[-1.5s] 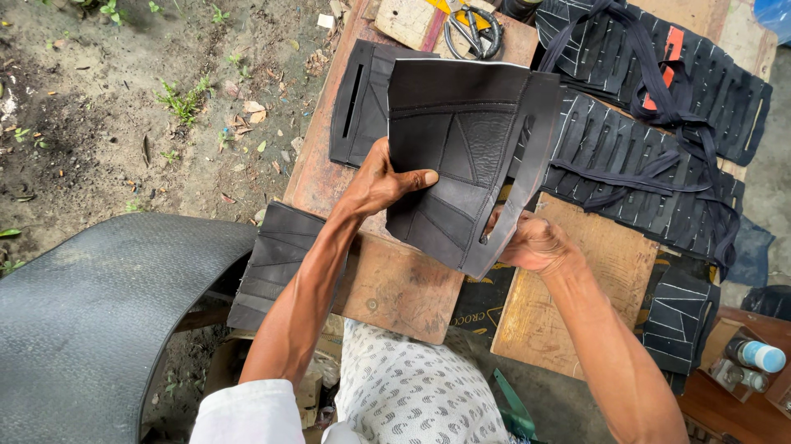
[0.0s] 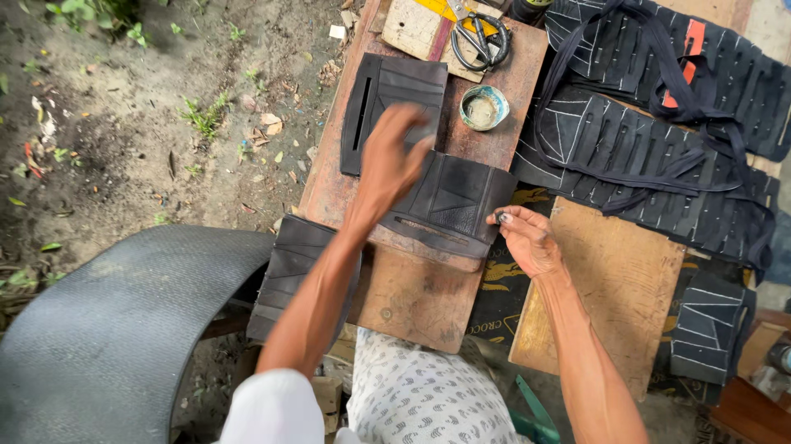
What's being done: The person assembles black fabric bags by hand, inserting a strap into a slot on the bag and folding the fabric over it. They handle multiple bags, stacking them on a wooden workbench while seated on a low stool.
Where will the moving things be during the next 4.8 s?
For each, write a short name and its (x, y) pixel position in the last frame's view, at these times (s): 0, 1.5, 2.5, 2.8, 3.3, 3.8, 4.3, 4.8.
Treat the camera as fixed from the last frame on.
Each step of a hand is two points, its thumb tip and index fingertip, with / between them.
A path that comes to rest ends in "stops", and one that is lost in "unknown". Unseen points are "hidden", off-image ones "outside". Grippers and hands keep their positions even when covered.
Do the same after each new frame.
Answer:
black patchwork leather panel with slot: (447, 203) (576, 285) (571, 296) (565, 302) (568, 298) (561, 292) (566, 293) (573, 284)
left hand: (421, 153)/(415, 137) (533, 262)/(537, 209) (509, 277)/(507, 215) (509, 281)/(507, 213) (509, 277)/(510, 213) (505, 265)/(502, 210) (505, 306)/(504, 218) (505, 313)/(508, 225)
right hand: (505, 218)/(497, 213) (556, 242)/(540, 229) (561, 260)/(547, 246) (557, 265)/(543, 250) (554, 267)/(541, 253) (553, 267)/(542, 253) (552, 263)/(541, 249) (554, 254)/(543, 241)

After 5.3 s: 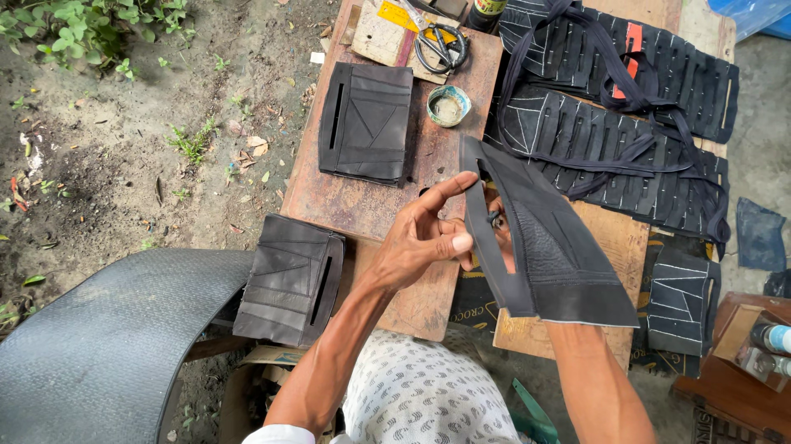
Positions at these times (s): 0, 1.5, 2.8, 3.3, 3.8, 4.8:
black patchwork leather panel with slot: (541, 241) (545, 261) (557, 253) (558, 271) (554, 300) (635, 272)
small thin applicator stick: (494, 218) (483, 250) hidden hidden hidden hidden
left hand: (469, 243)/(470, 179) (463, 269)/(483, 179) (462, 283)/(521, 185) (452, 280)/(520, 186) (432, 274)/(537, 216) (640, 338)/(697, 299)
right hand: (511, 225)/(500, 217) (533, 220)/(526, 213) (546, 223)/(540, 215) (548, 225)/(544, 216) (566, 239)/(563, 231) (600, 249)/(598, 242)

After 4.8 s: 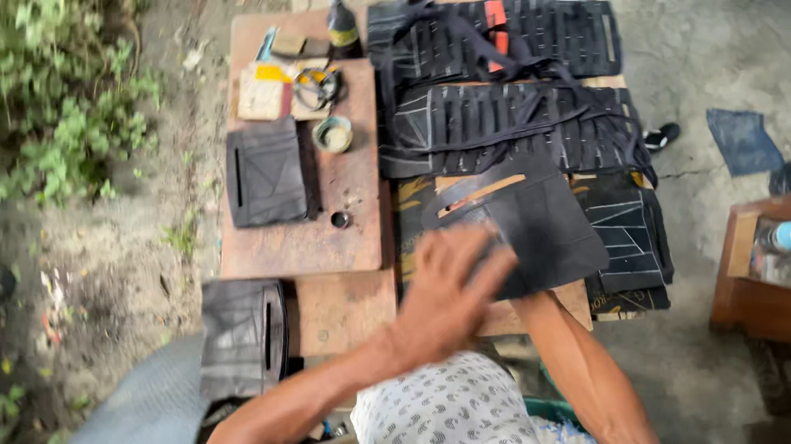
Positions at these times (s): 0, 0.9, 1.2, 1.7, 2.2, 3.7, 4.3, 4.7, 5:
black patchwork leather panel with slot: (519, 227) (575, 249) (634, 236) (623, 236) (646, 241) stops
black patchwork leather panel with slot: (267, 171) (267, 171) (267, 171) (267, 171) (267, 171) (267, 171) (267, 171) (281, 174) (273, 187)
small thin applicator stick: hidden (619, 314) (708, 321) (690, 299) (630, 266) (384, 219) (364, 220) stops
left hand: (483, 289)/(493, 241) (572, 226)/(558, 226) (593, 249)/(585, 257) (590, 255)/(583, 263) (501, 295)/(515, 269) (270, 219)/(240, 208) (284, 220)/(254, 217) (272, 215)/(261, 220) (265, 238)/(243, 242)
right hand: (484, 216)/(481, 211) (628, 316)/(630, 310) (719, 324)/(726, 323) (705, 301)/(708, 300) (631, 267)/(635, 263) (390, 221)/(390, 215) (369, 222)/(365, 218) (371, 214)/(371, 209) (369, 221)/(366, 218)

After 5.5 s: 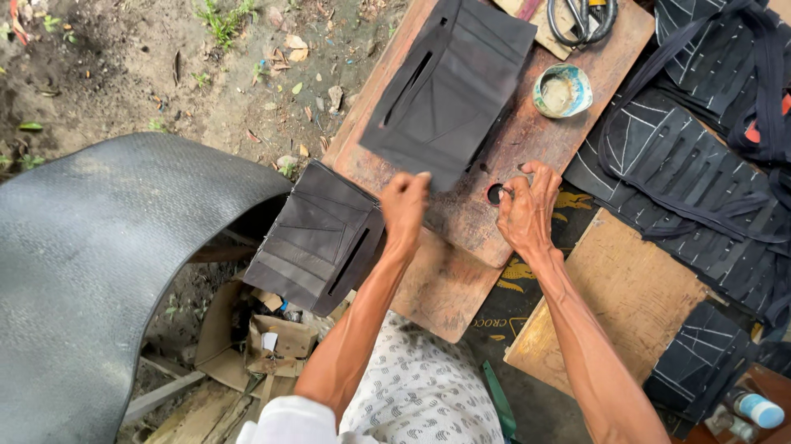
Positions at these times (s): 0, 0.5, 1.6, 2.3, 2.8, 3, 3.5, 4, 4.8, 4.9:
black patchwork leather panel with slot: (447, 92) (398, 136) (387, 157) (446, 208) (502, 237) (511, 241) (515, 245) (517, 248) (526, 235) (528, 240)
left hand: (423, 172)/(417, 188) (381, 177)/(373, 171) (387, 186)/(355, 155) (436, 237)/(422, 198) (484, 270)/(475, 229) (490, 273)/(481, 231) (498, 282)/(488, 234) (506, 287)/(490, 232) (511, 281)/(492, 220) (513, 287)/(496, 225)
right hand: (504, 195)/(509, 187) (503, 196)/(508, 189) (504, 195)/(509, 190) (511, 200)/(514, 192) (569, 215)/(555, 198) (578, 221)/(563, 204) (583, 216)/(578, 203) (590, 221)/(576, 207) (598, 223)/(583, 207) (609, 215)/(593, 199)

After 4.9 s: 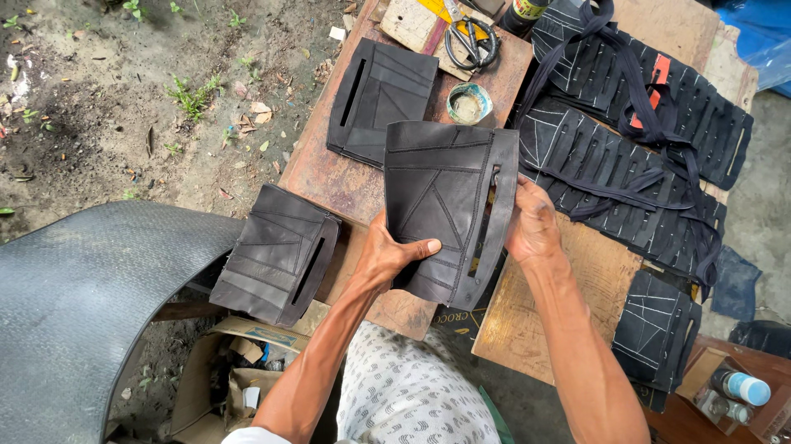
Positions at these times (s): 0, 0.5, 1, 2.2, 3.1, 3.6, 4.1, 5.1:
black patchwork leather panel with slot: (450, 211) (438, 193) (448, 192) (439, 162) (492, 161) (496, 160) (433, 174) (395, 160)
small thin applicator stick: hidden hidden hidden hidden hidden hidden (501, 230) (468, 168)
left hand: (441, 248)/(423, 202) (435, 232)/(414, 187) (443, 241)/(420, 183) (443, 222)/(417, 168) (458, 232)/(432, 154) (458, 227)/(436, 147) (401, 219)/(404, 156) (291, 108)/(307, 115)
right hand: (507, 179)/(495, 172) (493, 205)/(480, 197) (504, 192)/(495, 183) (497, 245)/(485, 222) (515, 249)/(482, 241) (519, 247)/(483, 239) (520, 236)/(499, 226) (476, 173)/(468, 170)

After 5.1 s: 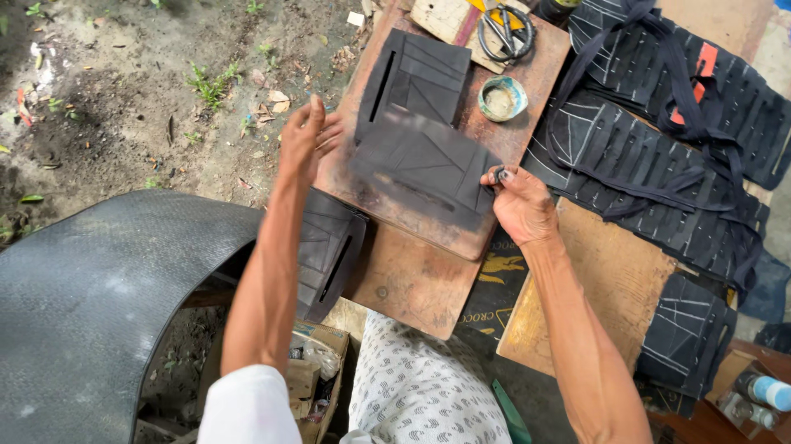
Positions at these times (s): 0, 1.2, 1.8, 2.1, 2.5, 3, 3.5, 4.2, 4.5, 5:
black patchwork leather panel with slot: (424, 166) (531, 237) (614, 301) (628, 320) (646, 330) (640, 328) (635, 328) (628, 321) (627, 314) (589, 298)
small thin applicator stick: (501, 176) (540, 235) hidden hidden hidden hidden hidden hidden hidden hidden
left hand: (317, 111)/(332, 116) (501, 247)/(518, 187) (544, 274)/(538, 213) (556, 274)/(559, 214) (577, 292)/(587, 221) (578, 295)/(589, 224) (577, 293)/(591, 222) (574, 281)/(593, 205) (551, 262)/(584, 187) (522, 243)/(568, 175)
right hand: (510, 182)/(501, 178) (562, 246)/(548, 236) (590, 266)/(575, 253) (591, 264)/(577, 251) (587, 263)/(574, 251) (584, 265)/(572, 252) (582, 263)/(571, 251) (577, 250)/(568, 236) (572, 236)/(563, 222) (555, 223)/(550, 210)

